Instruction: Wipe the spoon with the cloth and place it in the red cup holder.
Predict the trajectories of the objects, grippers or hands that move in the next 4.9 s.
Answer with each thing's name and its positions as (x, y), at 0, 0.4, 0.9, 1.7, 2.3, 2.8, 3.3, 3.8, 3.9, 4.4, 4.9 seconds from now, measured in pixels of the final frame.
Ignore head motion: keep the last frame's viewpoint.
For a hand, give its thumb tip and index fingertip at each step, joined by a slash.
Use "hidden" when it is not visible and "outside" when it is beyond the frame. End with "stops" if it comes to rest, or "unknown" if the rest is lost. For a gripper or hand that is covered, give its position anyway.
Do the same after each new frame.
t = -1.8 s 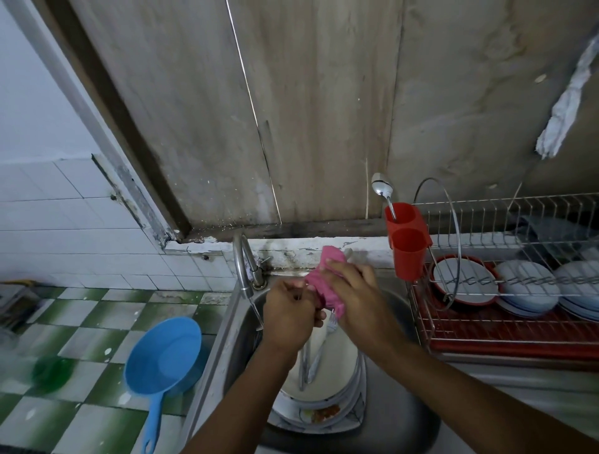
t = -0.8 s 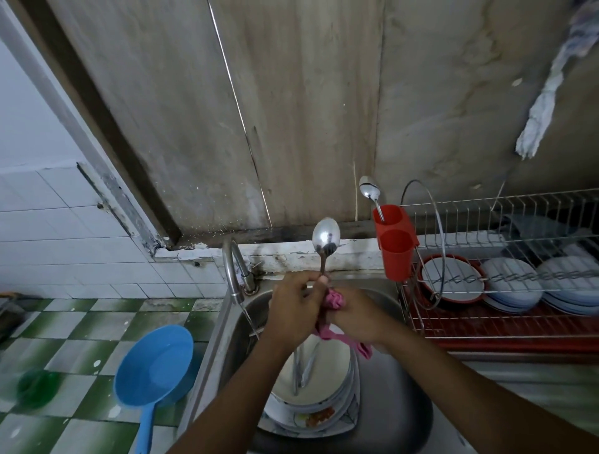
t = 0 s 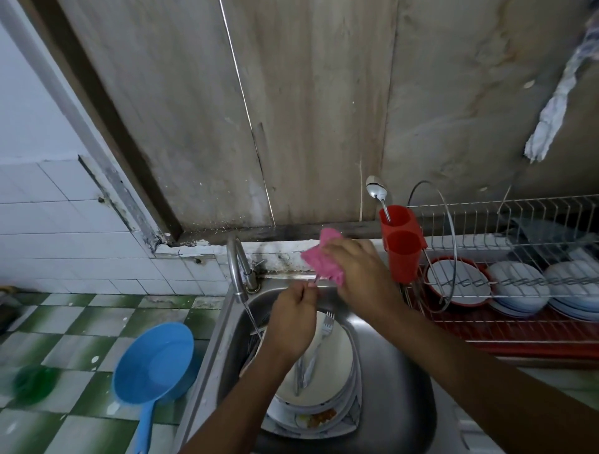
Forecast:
pink cloth: (324, 256) (313, 268) (342, 255) (316, 268) (358, 270) (367, 282) (366, 261) (314, 316) (333, 278) (325, 260) (358, 241)
metal spoon: (315, 281) (306, 284) (312, 278) (309, 289) (319, 283) (320, 257) (308, 258) (321, 230) (307, 237) (326, 255) (325, 261)
left hand: (310, 284)/(317, 301) (305, 287)/(313, 301) (298, 291)/(317, 299) (307, 287)/(312, 304) (308, 294)/(316, 307) (331, 256)/(320, 263) (308, 272)/(309, 271) (320, 246)/(326, 254) (305, 254)/(313, 258) (317, 278)/(323, 289) (308, 276)/(322, 283)
right hand: (334, 278)/(323, 245) (323, 299)/(312, 266) (346, 258)/(335, 254) (322, 279)/(313, 260) (344, 263)/(344, 261) (351, 270)/(349, 265) (361, 263)/(356, 254) (323, 307)/(311, 295) (335, 279)/(326, 267) (326, 287)/(318, 256) (358, 245)/(356, 242)

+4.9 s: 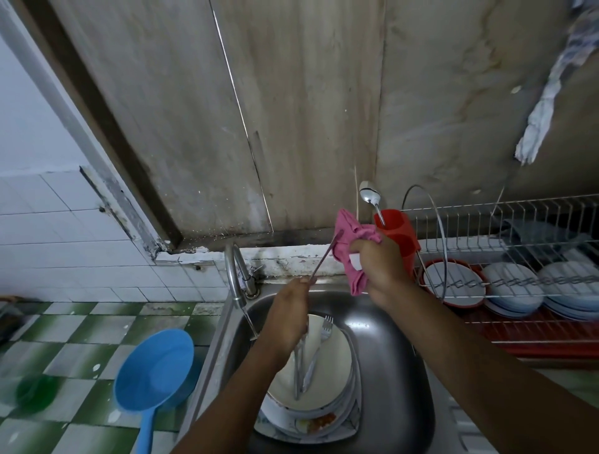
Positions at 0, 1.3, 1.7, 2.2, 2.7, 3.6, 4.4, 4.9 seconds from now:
pink cloth: (353, 245) (349, 268) (351, 270) (350, 290) (355, 301) (343, 307) (337, 312) (347, 303)
metal spoon: (320, 265) (330, 244) (330, 261) (347, 184) (387, 199) (374, 196) stops
metal spoon: (298, 367) (298, 367) (298, 367) (298, 367) (298, 367) (298, 367) (268, 324) (272, 285)
left hand: (303, 280)/(318, 287) (313, 256)/(319, 253) (320, 251)/(325, 239) (350, 172)/(340, 175) (378, 203)/(385, 201) (356, 332)/(360, 337) (287, 366)/(287, 368) (296, 326)/(300, 335)
right hand: (353, 249)/(351, 246) (341, 270)/(338, 260) (336, 276)/(334, 264) (344, 286)/(344, 281) (350, 300)/(348, 297) (337, 312)/(330, 317) (331, 315)/(327, 310) (347, 308)/(337, 294)

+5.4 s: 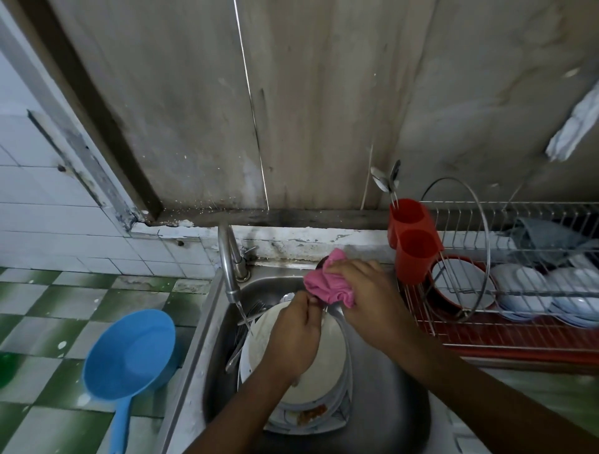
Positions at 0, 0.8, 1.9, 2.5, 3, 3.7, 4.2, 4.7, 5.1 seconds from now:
pink cloth: (329, 282) (319, 270) (324, 251) (359, 252) (361, 273) (325, 250) (330, 241) (344, 255) (345, 257)
metal spoon: (314, 286) (310, 264) (310, 275) (322, 272) (317, 242) (314, 272) (315, 269) (317, 264) (333, 262)
left hand: (316, 295)/(321, 312) (305, 281)/(322, 281) (301, 280)/(318, 292) (306, 278)/(317, 271) (325, 248)/(321, 261) (312, 274)/(320, 282) (305, 286)/(311, 295) (313, 284)/(319, 277) (335, 290)/(325, 301)
right hand: (339, 304)/(328, 270) (328, 292)/(319, 257) (331, 267)/(320, 232) (354, 246)/(354, 241) (346, 267)/(340, 262) (333, 293)/(319, 250) (332, 268)/(320, 244) (331, 247)/(338, 243) (334, 250)/(332, 250)

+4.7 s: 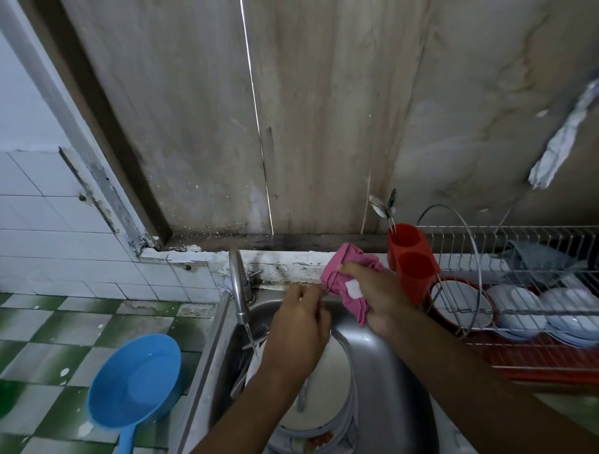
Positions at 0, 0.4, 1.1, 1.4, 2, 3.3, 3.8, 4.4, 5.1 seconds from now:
pink cloth: (347, 277) (348, 279) (328, 256) (333, 255) (340, 309) (330, 260) (360, 299) (368, 313) (343, 307)
metal spoon: (323, 286) (338, 283) (317, 278) (320, 278) (319, 239) (316, 275) (387, 195) (401, 215) (401, 215)
left hand: (320, 304)/(325, 298) (340, 310)/(331, 321) (307, 288)/(312, 302) (307, 296)/(315, 311) (319, 244)/(328, 252) (310, 281)/(323, 288) (374, 205)/(379, 208) (387, 234)/(394, 232) (356, 333)/(349, 326)
right hand: (335, 269)/(342, 266) (338, 272)/(336, 272) (334, 281)/(323, 248) (332, 277)/(333, 247) (331, 315)/(324, 306) (338, 284)/(332, 252) (356, 296)/(350, 290) (364, 314)/(354, 304) (330, 302)/(321, 307)

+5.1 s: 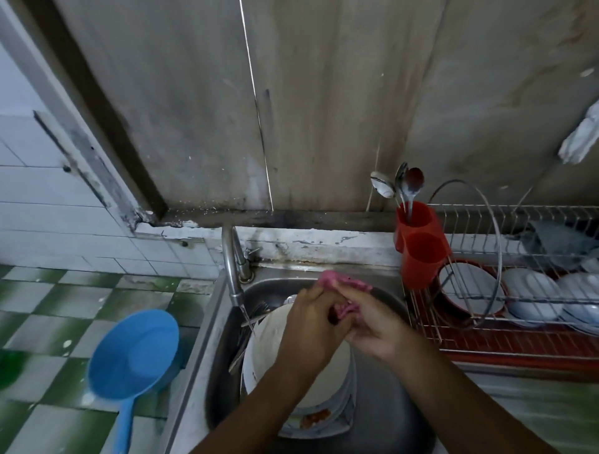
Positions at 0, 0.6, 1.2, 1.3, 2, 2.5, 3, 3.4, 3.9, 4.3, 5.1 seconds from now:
pink cloth: (343, 290) (348, 323) (355, 311) (357, 309) (367, 322) (358, 319) (321, 303) (326, 291) (323, 276) (346, 237) (329, 265)
metal fork: (305, 348) (305, 348) (305, 348) (305, 348) (318, 319) (303, 312) (308, 302) (309, 311) (308, 292) (298, 287) (307, 294)
left hand: (356, 318)/(349, 311) (326, 318)/(344, 305) (310, 299)/(311, 305) (303, 321)/(298, 328) (310, 336)/(309, 339) (299, 316)/(302, 325) (311, 309)/(312, 324) (311, 311)/(319, 324) (305, 298)/(315, 309) (300, 296)/(309, 305) (301, 300)/(309, 308)
right hand: (331, 285)/(320, 289) (344, 293)/(329, 314) (352, 301)/(348, 302) (357, 297)/(351, 298) (366, 319)/(358, 310) (355, 316)/(345, 305) (320, 325)/(312, 291) (320, 302)/(314, 282) (331, 315)/(317, 271) (350, 248)/(342, 233) (334, 284)/(322, 259)

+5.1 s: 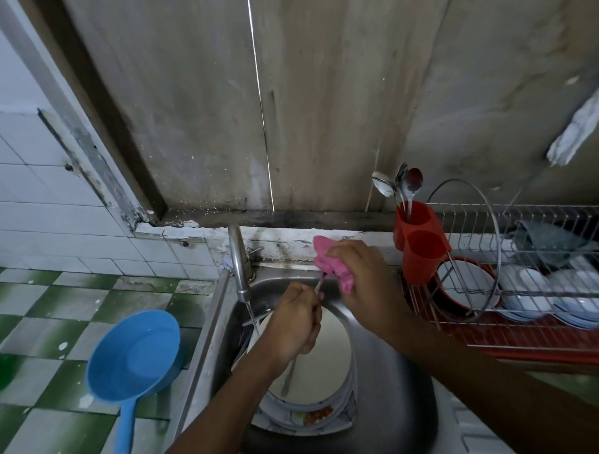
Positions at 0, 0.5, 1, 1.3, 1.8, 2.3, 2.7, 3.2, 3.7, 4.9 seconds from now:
pink cloth: (333, 261) (349, 246) (361, 220) (310, 279) (326, 253) (358, 266) (376, 274) (370, 275) (324, 273) (357, 248)
metal fork: (319, 286) (322, 288) (317, 269) (306, 271) (310, 270) (324, 273) (344, 259) (315, 255) (313, 276) (304, 278)
left hand: (308, 295)/(316, 302) (310, 302)/(319, 305) (311, 291)/(318, 300) (296, 294)/(311, 303) (301, 291)/(315, 300) (312, 288)/(314, 284) (326, 265)/(323, 262) (314, 266)/(324, 281) (311, 284)/(321, 298) (307, 293)/(318, 300)
right hand: (339, 280)/(326, 255) (355, 262)/(345, 243) (354, 226)/(354, 220) (327, 304)/(302, 282) (335, 266)/(324, 244) (354, 241)/(347, 251) (369, 262)/(369, 257) (358, 272)/(353, 258) (332, 295)/(318, 263) (348, 258)/(349, 246)

